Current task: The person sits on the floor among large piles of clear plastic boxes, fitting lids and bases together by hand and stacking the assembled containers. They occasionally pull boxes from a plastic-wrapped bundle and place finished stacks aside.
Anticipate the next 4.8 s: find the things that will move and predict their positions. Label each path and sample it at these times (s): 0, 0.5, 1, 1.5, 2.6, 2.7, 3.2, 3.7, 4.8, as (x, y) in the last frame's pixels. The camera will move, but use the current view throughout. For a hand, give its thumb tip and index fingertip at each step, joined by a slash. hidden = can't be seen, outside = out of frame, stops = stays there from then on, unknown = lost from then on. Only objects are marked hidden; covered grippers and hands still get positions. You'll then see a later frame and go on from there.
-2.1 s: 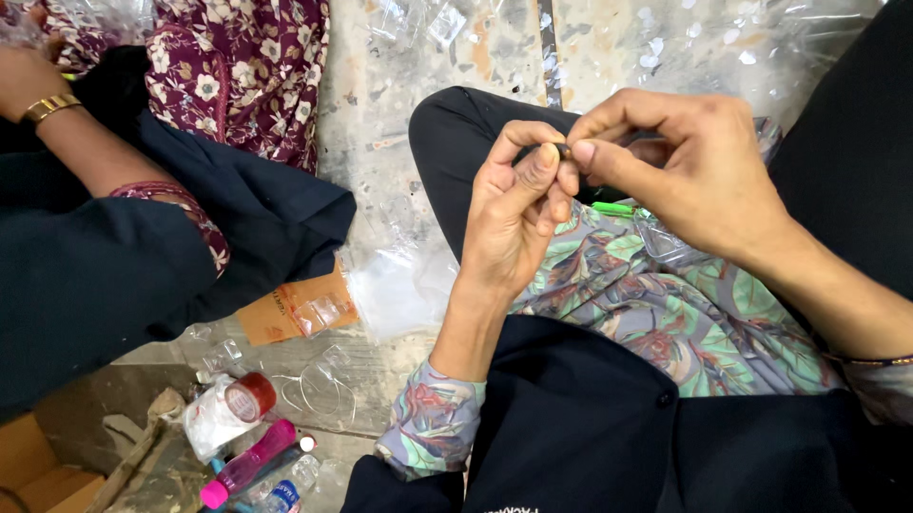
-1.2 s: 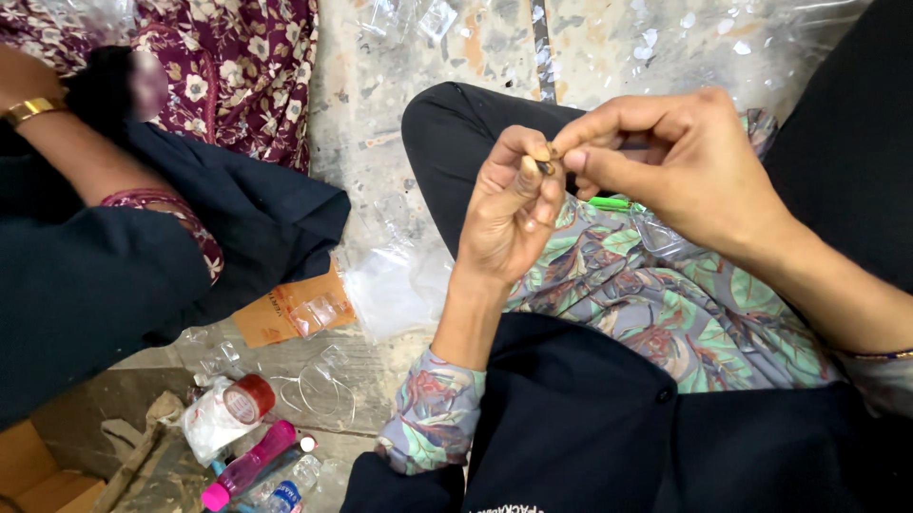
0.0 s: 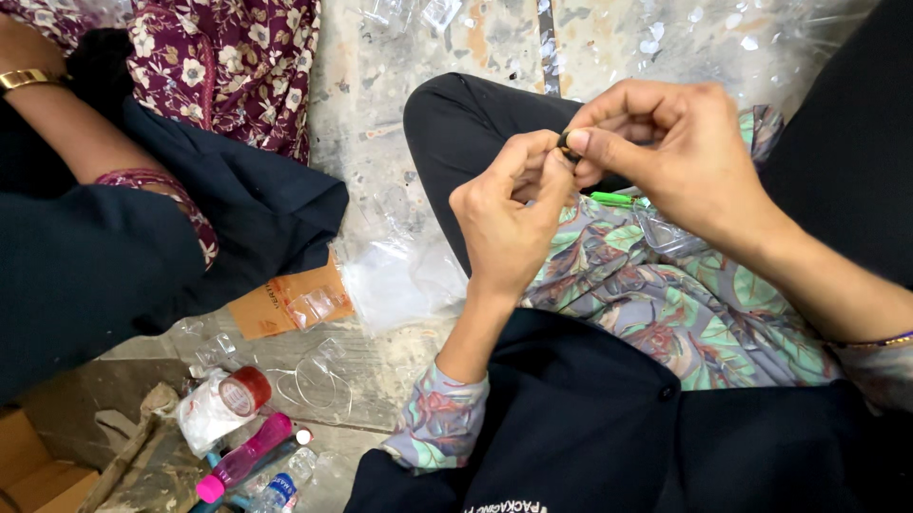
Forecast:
small dark nut-like piece: (568, 144) (582, 133) (590, 110) (590, 119) (584, 117) (587, 113) (591, 104) hidden (568, 140)
left hand: (561, 152)/(558, 138) (576, 145)/(577, 135) (586, 125)/(592, 130) (595, 132)/(586, 138) (585, 121)/(578, 136) (586, 120)/(585, 132) (580, 109)/(587, 109) (580, 119)/(598, 122) (562, 138)/(574, 146)
right hand: (582, 139)/(574, 134) (607, 129)/(597, 131) (616, 115)/(605, 104) (616, 123)/(611, 114) (602, 122)/(595, 111) (605, 116)/(600, 103) (609, 115)/(602, 92) (602, 126)/(587, 100) (583, 144)/(570, 121)

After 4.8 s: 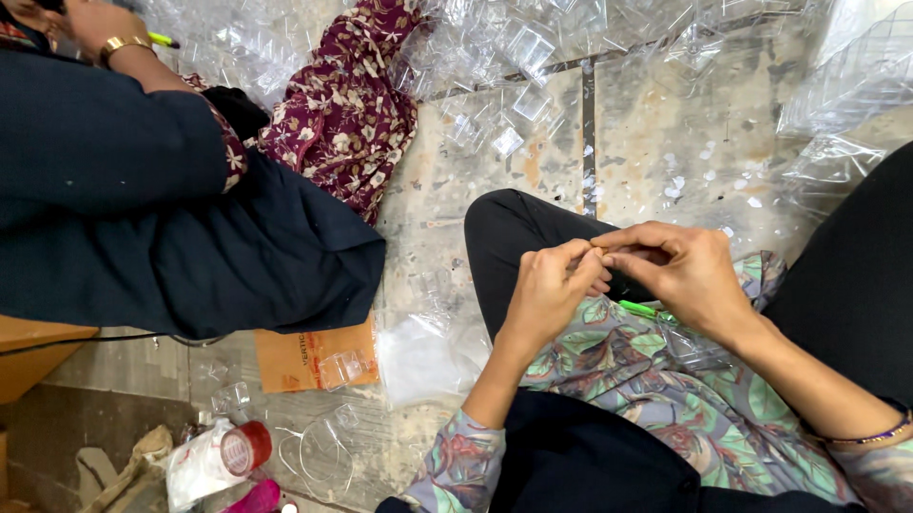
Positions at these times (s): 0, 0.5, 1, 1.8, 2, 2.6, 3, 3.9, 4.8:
small dark nut-like piece: (601, 254) (599, 254) (598, 254) (589, 256) (582, 255) (590, 250) (590, 250) (583, 253) (636, 247)
left hand: (596, 251)/(606, 259) (595, 252)/(592, 260) (576, 257)/(588, 248) (577, 253)/(581, 250) (570, 249)/(570, 244) (581, 255)/(583, 244) (581, 258)/(584, 246) (576, 254)/(581, 237) (541, 215)/(539, 202)
right hand: (614, 258)/(604, 239) (610, 267)/(600, 244) (613, 258)/(599, 245) (603, 253)/(595, 246) (594, 260)/(584, 252) (604, 251)/(594, 241) (603, 254)/(594, 245) (597, 260)/(582, 249) (659, 239)/(629, 235)

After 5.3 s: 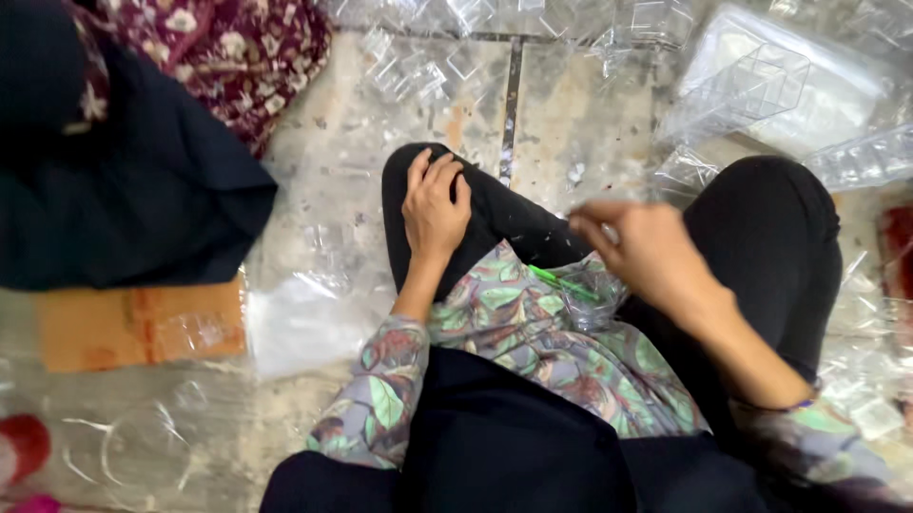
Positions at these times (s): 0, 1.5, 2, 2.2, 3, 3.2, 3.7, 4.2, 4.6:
green utility knife: (556, 281) hidden (610, 216) (618, 167) (566, 162) (569, 153) stops
small clear plastic box: (591, 304) hidden hidden hidden hidden hidden (543, 204) (519, 203) (571, 170)
left hand: (461, 176)/(460, 166) (481, 167)/(482, 157) (488, 174)/(493, 163) (484, 172)/(488, 161) (459, 186)/(463, 177) (482, 186)/(475, 166) (526, 239)/(512, 179) (502, 234)/(485, 174) (570, 196)/(543, 136)
right hand: (573, 230)/(572, 221) (569, 303)/(567, 285) (585, 248)/(594, 235) (590, 181)/(596, 173) (550, 149)/(573, 117) (559, 137)/(562, 114) (534, 160)/(527, 129) (681, 205)/(679, 185) (723, 220)/(711, 207)

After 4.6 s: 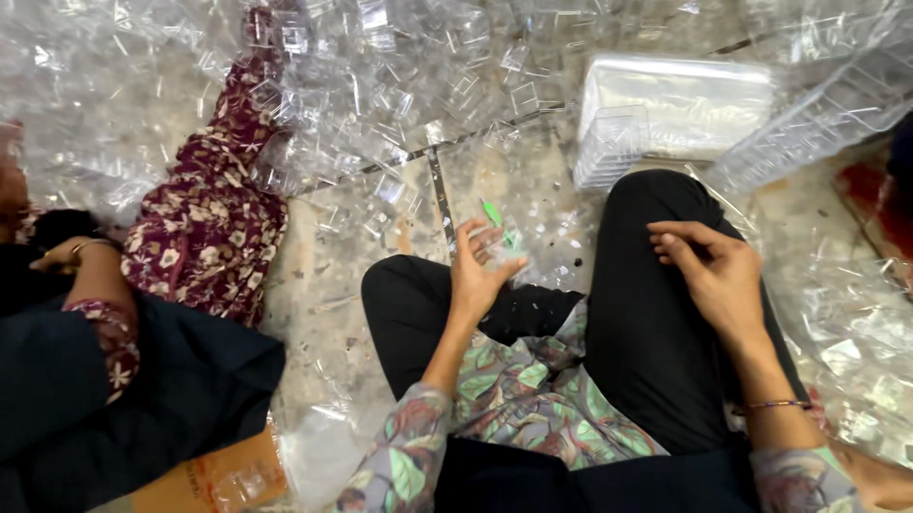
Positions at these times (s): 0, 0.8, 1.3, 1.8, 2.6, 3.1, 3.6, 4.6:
small clear plastic box: (501, 251) (543, 248) stops
clear plastic bag: hidden hidden (769, 281) (679, 300) (528, 245) (383, 247) (517, 227) (465, 347)
left hand: (528, 258)/(485, 215) (519, 273)/(497, 207) (511, 266)/(504, 235) (559, 282)/(566, 263) (525, 242)/(553, 215) (534, 270)/(552, 250) (487, 258)/(486, 207) (520, 232)/(534, 270)
right hand: (669, 238)/(656, 229) (733, 280)/(779, 247) (818, 317)/(801, 310) (660, 401)/(657, 419) (593, 248)/(561, 168) (529, 258)/(496, 223) (541, 226)/(540, 221) (527, 227)/(543, 258)

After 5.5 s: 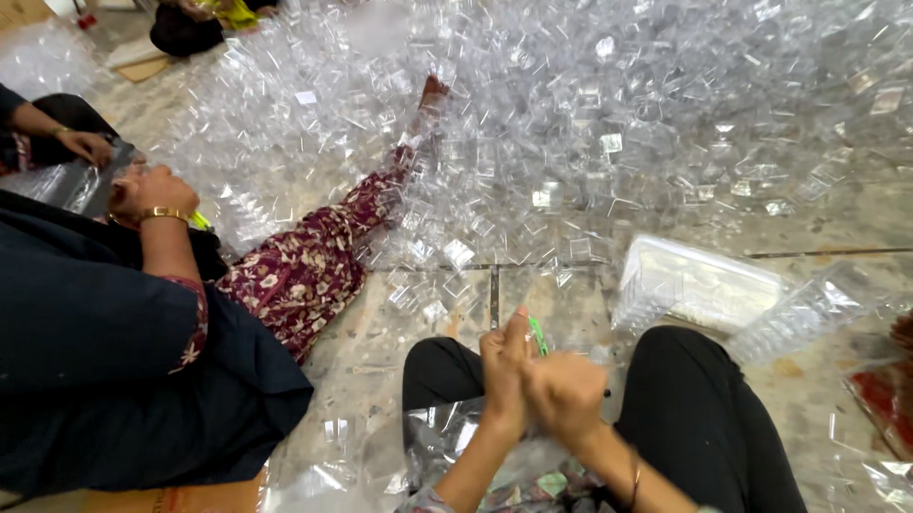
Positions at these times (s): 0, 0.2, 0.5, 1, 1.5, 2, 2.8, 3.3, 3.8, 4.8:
clear plastic bag: (478, 442) (496, 407) (460, 386) (497, 390) (447, 392) (440, 472) (472, 428) (481, 390) (537, 393) (484, 371)
left hand: (518, 314)/(516, 358) (493, 310)/(495, 354) (520, 320)/(492, 339) (488, 348)/(491, 363) (483, 359)/(477, 326) (487, 403)/(460, 357) (501, 413)/(508, 398) (483, 340)/(477, 328) (527, 377)/(530, 349) (480, 294)/(482, 331)
right hand: (520, 373)/(538, 394) (550, 336)/(561, 353) (513, 375)/(510, 364) (528, 361)/(531, 377) (504, 406)/(517, 416) outside (465, 371)/(472, 364) (535, 279)/(524, 291) (525, 315)/(528, 309) (500, 340)/(506, 345)

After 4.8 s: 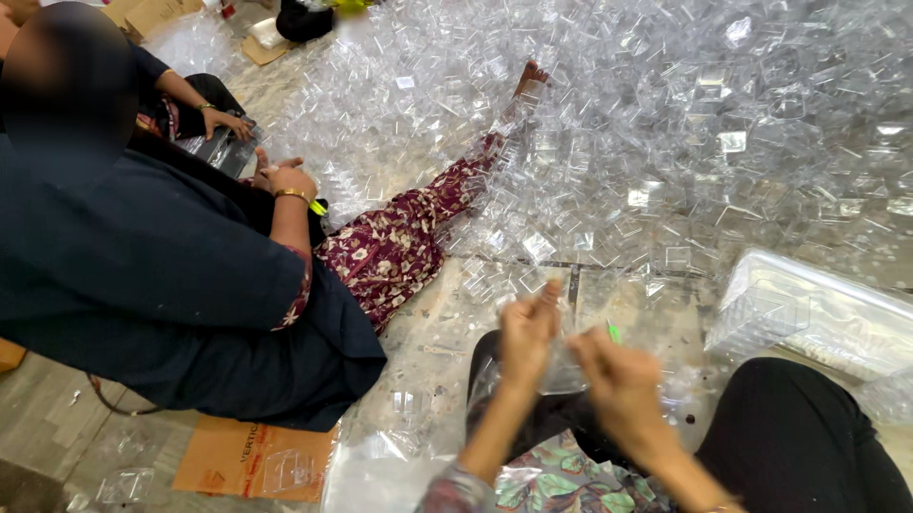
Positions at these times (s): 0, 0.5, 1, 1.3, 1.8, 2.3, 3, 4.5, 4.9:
clear plastic bag: (556, 373) (535, 392) (598, 363) (588, 393) (574, 339) (574, 378) (583, 385) (615, 335) (670, 259)
tall stack of clear plastic boxes: (887, 399) (887, 399) (887, 399) (887, 399) (887, 399) (887, 399) (887, 399) outside (873, 368)
left hand: (561, 294)/(558, 331) (582, 305)/(587, 343) (594, 297)/(582, 343) (582, 340)/(576, 322) (539, 326)/(524, 341) (536, 354)/(510, 372) (480, 398)/(525, 380) (642, 382)/(636, 338) (779, 380)/(709, 272)
right hand: (577, 344)/(582, 350) (592, 306)/(601, 330) (651, 276)/(652, 305) (598, 313)/(612, 330) (628, 341)/(632, 329) (635, 348)/(637, 354) (675, 376)/(674, 361) outside (827, 456)/(835, 364)

